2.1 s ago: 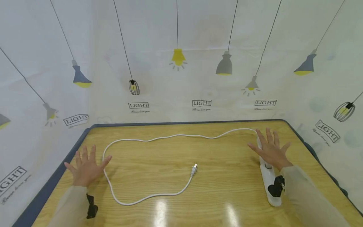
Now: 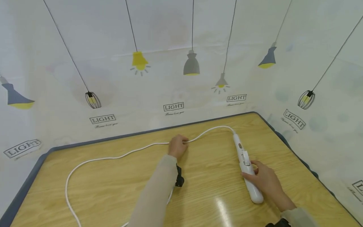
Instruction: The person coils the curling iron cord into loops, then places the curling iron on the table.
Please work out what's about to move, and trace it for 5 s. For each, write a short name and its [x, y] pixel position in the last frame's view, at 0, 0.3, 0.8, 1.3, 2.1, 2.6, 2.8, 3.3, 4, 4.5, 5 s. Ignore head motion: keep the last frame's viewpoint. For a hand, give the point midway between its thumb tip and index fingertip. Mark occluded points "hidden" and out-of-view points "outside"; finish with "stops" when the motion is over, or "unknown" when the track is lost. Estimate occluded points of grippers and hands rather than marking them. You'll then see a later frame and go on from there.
white curling iron with cord: [246, 165] [245, 164] [249, 159] [247, 149] [234, 130] [225, 127] [223, 133] [219, 169] [206, 164] [212, 144] [214, 139]
left hand: [189, 140] [189, 142] [185, 140] [177, 141] [172, 155] [174, 160] [175, 159] [170, 150] [159, 136] [159, 155] [163, 155]
right hand: [243, 165] [243, 165] [247, 160] [245, 149] [228, 130] [221, 130] [219, 137] [218, 169] [207, 163] [209, 145] [211, 141]

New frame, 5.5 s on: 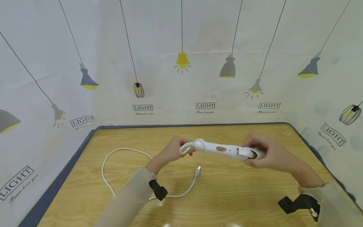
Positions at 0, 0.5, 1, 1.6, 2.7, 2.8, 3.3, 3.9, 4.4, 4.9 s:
white curling iron with cord: [244, 153] [238, 168] [232, 162] [235, 149] [236, 150] [237, 151] [237, 157] [227, 171] [224, 168] [226, 158]
left hand: [196, 147] [193, 150] [193, 146] [198, 154] [201, 154] [200, 154] [191, 153] [190, 147] [193, 150] [195, 154]
right hand: [240, 154] [237, 168] [231, 162] [235, 151] [234, 151] [235, 152] [234, 157] [227, 170] [224, 168] [225, 159]

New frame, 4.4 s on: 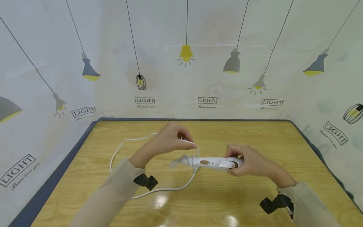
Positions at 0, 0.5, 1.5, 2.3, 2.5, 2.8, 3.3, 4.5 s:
white curling iron with cord: [225, 163] [228, 154] [232, 148] [230, 163] [227, 166] [224, 164] [222, 158] [231, 146]
left hand: [194, 145] [197, 149] [199, 149] [188, 146] [187, 143] [189, 142] [194, 146] [192, 153]
right hand: [225, 164] [227, 154] [230, 148] [229, 162] [227, 165] [224, 164] [221, 159] [228, 145]

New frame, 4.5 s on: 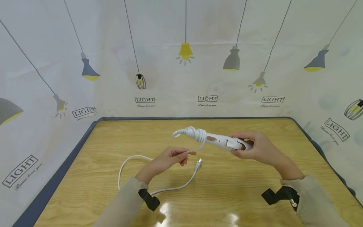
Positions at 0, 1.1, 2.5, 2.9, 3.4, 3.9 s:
white curling iron with cord: [231, 144] [221, 166] [225, 143] [227, 141] [225, 147] [227, 150]
left hand: [193, 152] [188, 147] [194, 149] [194, 148] [194, 153] [184, 150]
right hand: [228, 143] [218, 163] [223, 142] [224, 141] [222, 146] [223, 149]

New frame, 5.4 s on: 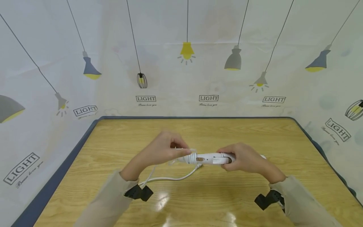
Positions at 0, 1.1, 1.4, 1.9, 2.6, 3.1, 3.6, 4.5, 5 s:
white curling iron with cord: [219, 159] [229, 142] [232, 141] [232, 152] [219, 173] [219, 169] [221, 149] [230, 139] [236, 140]
left hand: [191, 151] [197, 155] [193, 153] [188, 153] [185, 147] [186, 146] [195, 150] [201, 149] [194, 153]
right hand: [217, 157] [227, 141] [228, 141] [227, 151] [217, 171] [218, 166] [221, 149] [227, 138] [229, 140]

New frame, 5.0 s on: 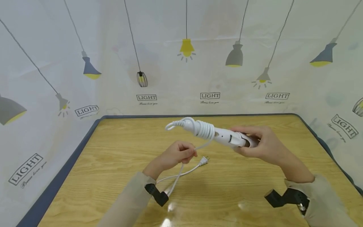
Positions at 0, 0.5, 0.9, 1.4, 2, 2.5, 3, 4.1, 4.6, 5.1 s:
white curling iron with cord: [237, 139] [235, 154] [225, 170] [221, 174] [220, 156] [222, 139] [228, 134] [227, 159] [218, 177] [219, 168]
left hand: [195, 153] [188, 149] [187, 143] [187, 144] [193, 150] [194, 148] [199, 148] [190, 149] [190, 150] [192, 148]
right hand: [230, 139] [228, 153] [222, 169] [220, 173] [218, 156] [222, 140] [225, 135] [223, 157] [218, 174] [218, 166]

